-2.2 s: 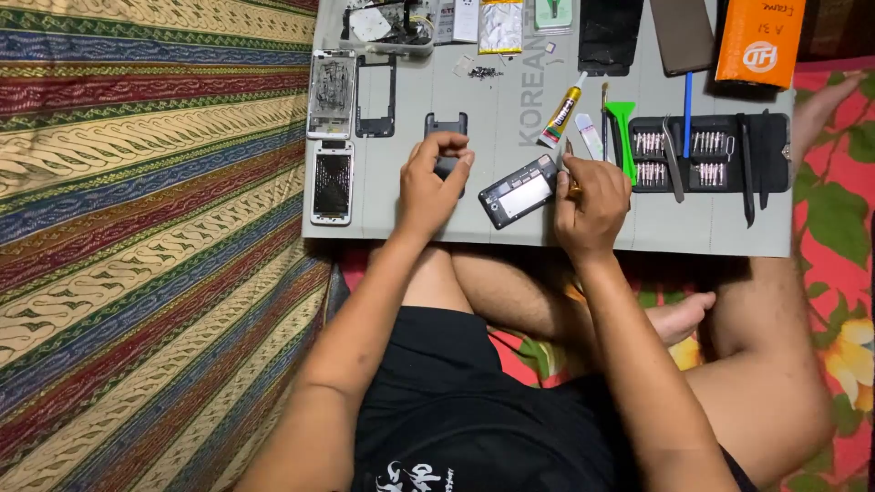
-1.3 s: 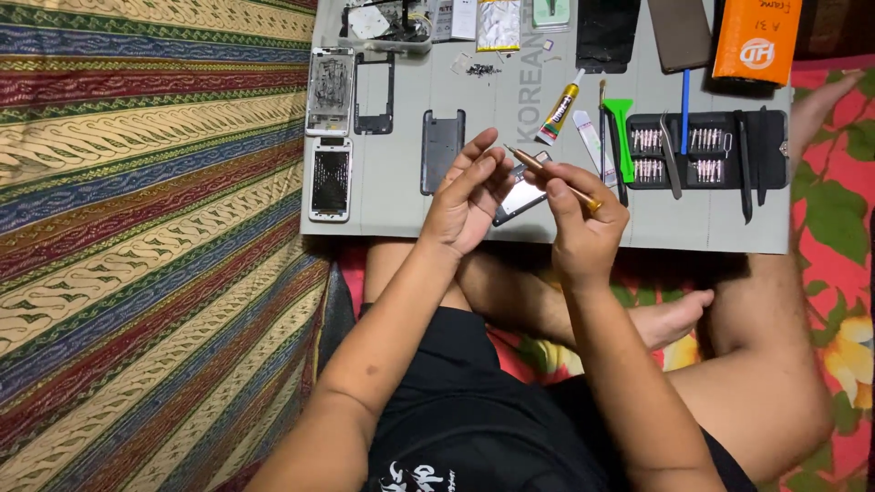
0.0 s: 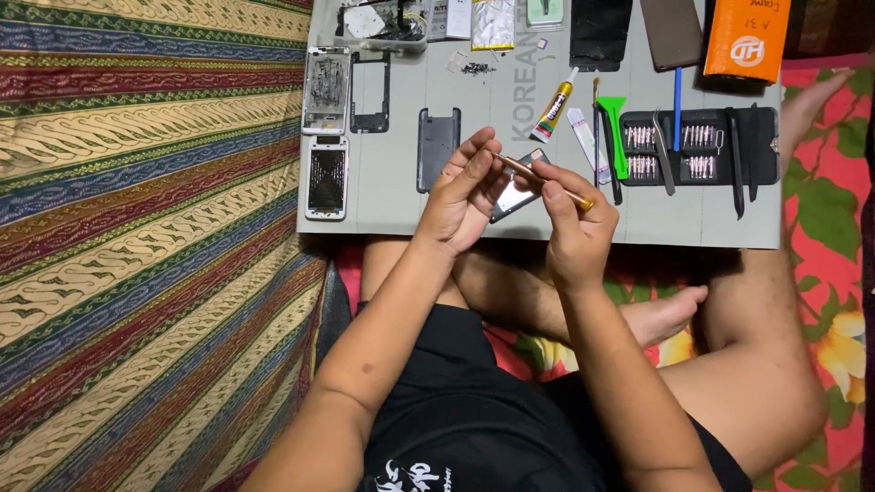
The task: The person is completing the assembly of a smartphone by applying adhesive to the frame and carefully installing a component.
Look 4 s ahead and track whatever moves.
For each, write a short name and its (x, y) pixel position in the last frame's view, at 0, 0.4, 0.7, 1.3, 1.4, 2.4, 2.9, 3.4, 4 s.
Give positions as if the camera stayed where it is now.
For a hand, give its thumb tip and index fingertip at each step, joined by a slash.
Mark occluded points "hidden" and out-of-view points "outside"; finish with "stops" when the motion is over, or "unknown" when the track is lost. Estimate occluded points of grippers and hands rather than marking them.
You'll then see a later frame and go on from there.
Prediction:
gold precision screwdriver: (541, 179) (543, 181) (543, 182) (550, 156) (526, 160) (497, 162) (485, 161) (483, 160) hidden
black smartphone with exposed back: (514, 189) (514, 189) (514, 189) (512, 185) (508, 185) (493, 193) (488, 198) stops
left hand: (482, 156)/(486, 135) (484, 159)/(487, 136) (492, 161)/(495, 136) (500, 214)/(475, 165) (498, 224)/(470, 164) stops
right hand: (549, 185)/(539, 167) (550, 186)/(539, 169) (550, 187)/(541, 169) (544, 150)/(537, 154) (523, 156)/(516, 161) (500, 170)/(493, 154) (504, 178)/(501, 155) (489, 163)/(499, 147) (490, 164)/(498, 144)

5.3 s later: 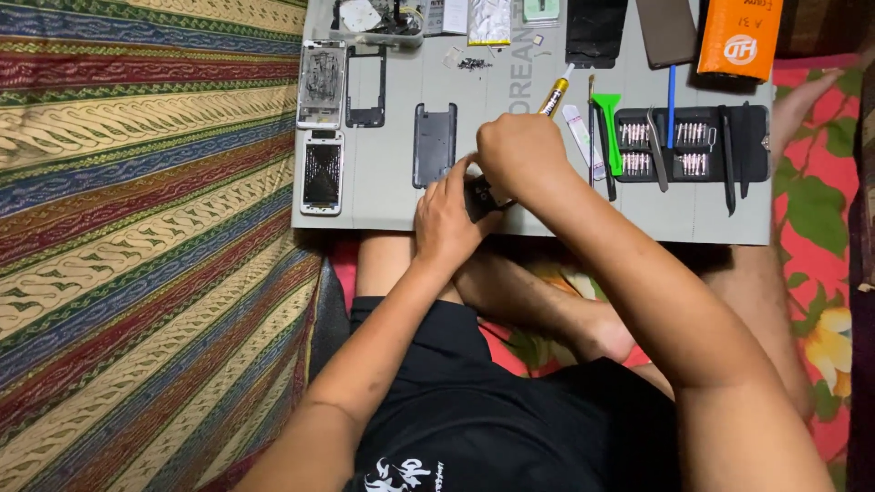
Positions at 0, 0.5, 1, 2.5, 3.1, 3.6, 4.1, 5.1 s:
gold precision screwdriver: hidden hidden hidden (568, 171) (599, 185) (595, 187) (582, 191) (579, 193)
black smartphone with exposed back: (488, 194) (486, 195) (487, 197) (524, 171) stops
left hand: (498, 216)/(467, 158) (498, 215)/(466, 157) (499, 218)/(465, 156) (445, 142)/(444, 137) (447, 136)/(444, 139) (424, 131)/(426, 122) (446, 163)/(448, 154) (439, 156)/(442, 150)
right hand: (501, 170)/(503, 152) (497, 165)/(502, 155) (491, 164)/(499, 157) (513, 192)/(552, 165) (577, 186)/(592, 167) (580, 192)/(582, 177) (571, 196)/(565, 183) (568, 202)/(564, 187)

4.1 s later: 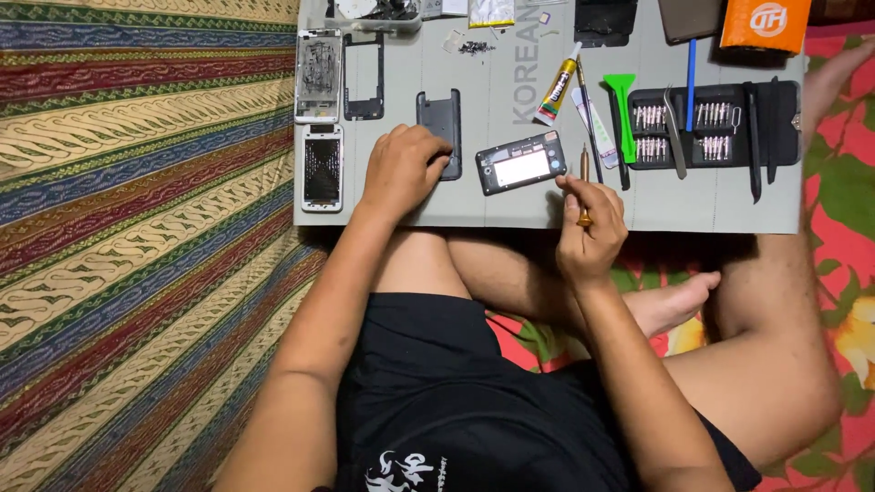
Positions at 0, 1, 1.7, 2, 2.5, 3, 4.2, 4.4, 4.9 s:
gold precision screwdriver: (584, 186) (581, 188) (537, 215) (518, 223) (523, 224) (525, 221) (575, 139) (571, 138) (564, 135)
left hand: (443, 160)/(445, 150) (436, 153)/(438, 147) (462, 169)/(466, 148) (484, 184)/(493, 162) (489, 185)/(498, 163) (493, 189)/(501, 166) (490, 209)/(500, 192) stops
right hand: (572, 192)/(565, 178) (569, 197)/(564, 182) (531, 221)/(530, 197) (515, 239)/(515, 218) (524, 240)/(522, 218) (527, 246)/(517, 221) (569, 128)/(559, 145) (573, 127)/(560, 142) (566, 125)/(560, 136)

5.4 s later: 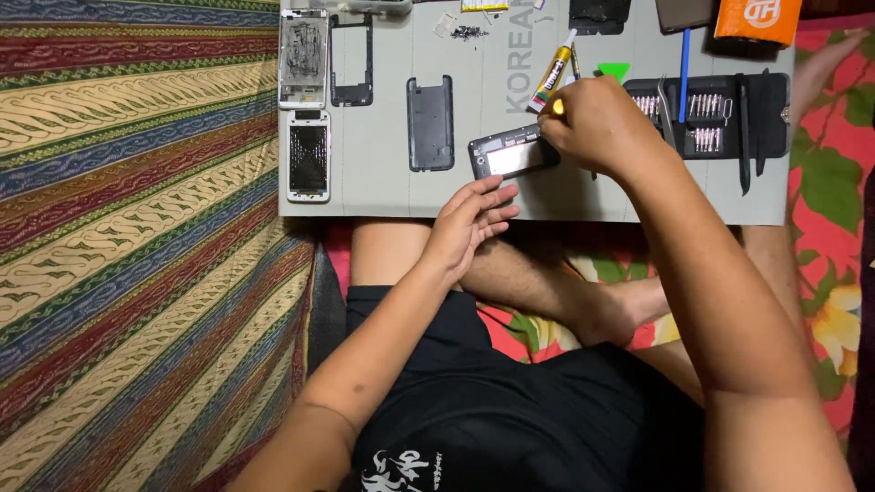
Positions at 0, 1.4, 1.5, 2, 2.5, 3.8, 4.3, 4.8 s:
gold precision screwdriver: (552, 113) (536, 126) (535, 127) (532, 128) (529, 130) stops
left hand: (487, 199)/(499, 180) (486, 200)/(500, 182) (486, 200)/(499, 182) (487, 200)/(499, 182) (487, 200)/(497, 182) (488, 200)/(499, 180) (488, 198)/(493, 173) (502, 183)/(488, 127)
right hand: (552, 121)/(555, 117) (532, 119)/(535, 120) (532, 120)/(536, 118) (531, 121)/(535, 119) (528, 127)/(527, 126) (527, 127)/(523, 125) stops

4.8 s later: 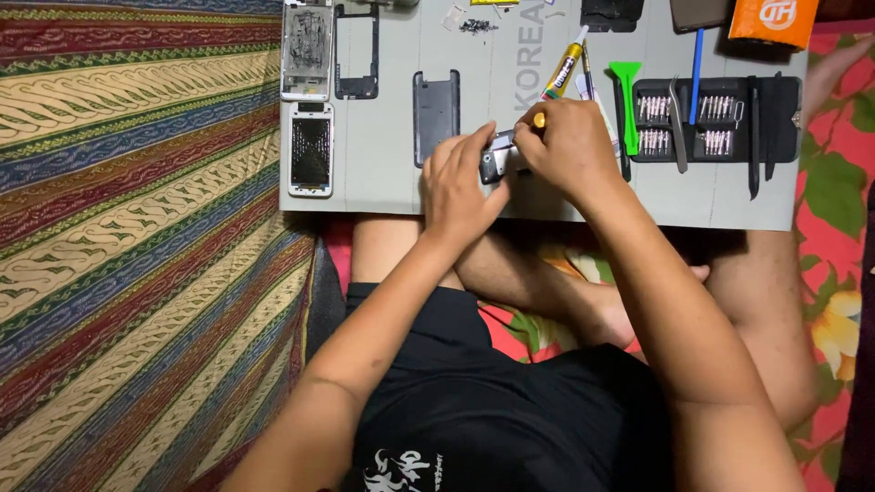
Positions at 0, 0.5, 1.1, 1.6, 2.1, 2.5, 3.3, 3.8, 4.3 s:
left hand: (504, 181)/(493, 125) (512, 178)/(497, 126) (522, 171)/(490, 123) (522, 171)/(489, 120) (516, 170)/(488, 119) (522, 172)/(489, 117) (522, 175)/(491, 120) (524, 169)/(490, 119) (524, 178)/(491, 125)
right hand: (527, 128)/(526, 129) (529, 131)/(522, 114) (499, 119)/(535, 114) (515, 127)/(542, 114) (518, 114)/(552, 117) (525, 124)/(536, 112) (521, 131)/(536, 113) (522, 137)/(549, 124) (519, 154)/(530, 136)

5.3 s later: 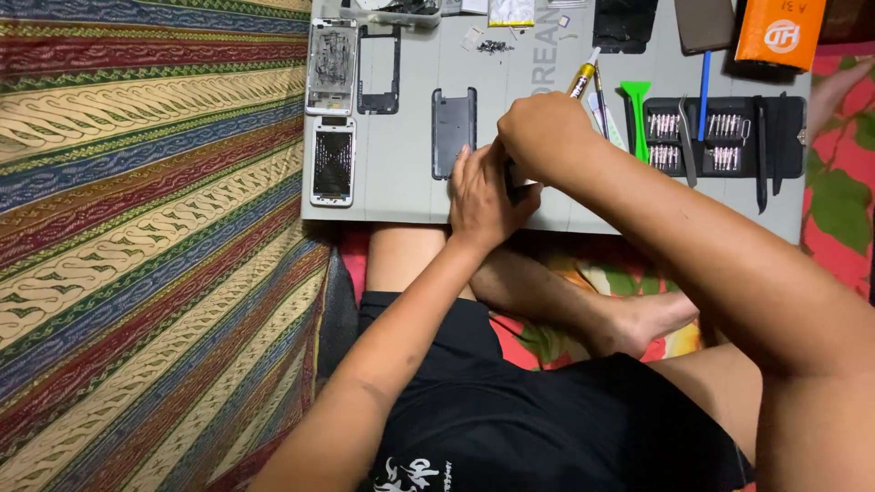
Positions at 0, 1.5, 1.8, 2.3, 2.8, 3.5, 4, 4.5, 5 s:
gold precision screwdriver: hidden (603, 168) (571, 146) (561, 152) (550, 156) (540, 151) (544, 153) (534, 154) (535, 140)
black smartphone with exposed back: (520, 179) (543, 165) (535, 165) (533, 166) (530, 168) (527, 168) (526, 173) (524, 184) (536, 176)
left hand: (543, 188)/(503, 137) (538, 189)/(519, 144) (546, 191)/(516, 143) (540, 196)/(517, 143) (533, 199)/(516, 144) (524, 201)/(514, 145) (557, 169)/(544, 145) (541, 152)/(543, 149) (538, 147)/(541, 135)
right hand: (531, 144)/(532, 146) (585, 169)/(590, 154) (556, 148)/(557, 145) (549, 154)/(548, 150) (537, 163)/(540, 156) (537, 166)/(534, 157) (542, 169)/(536, 159) (534, 168)/(535, 169) (550, 167)/(533, 147)

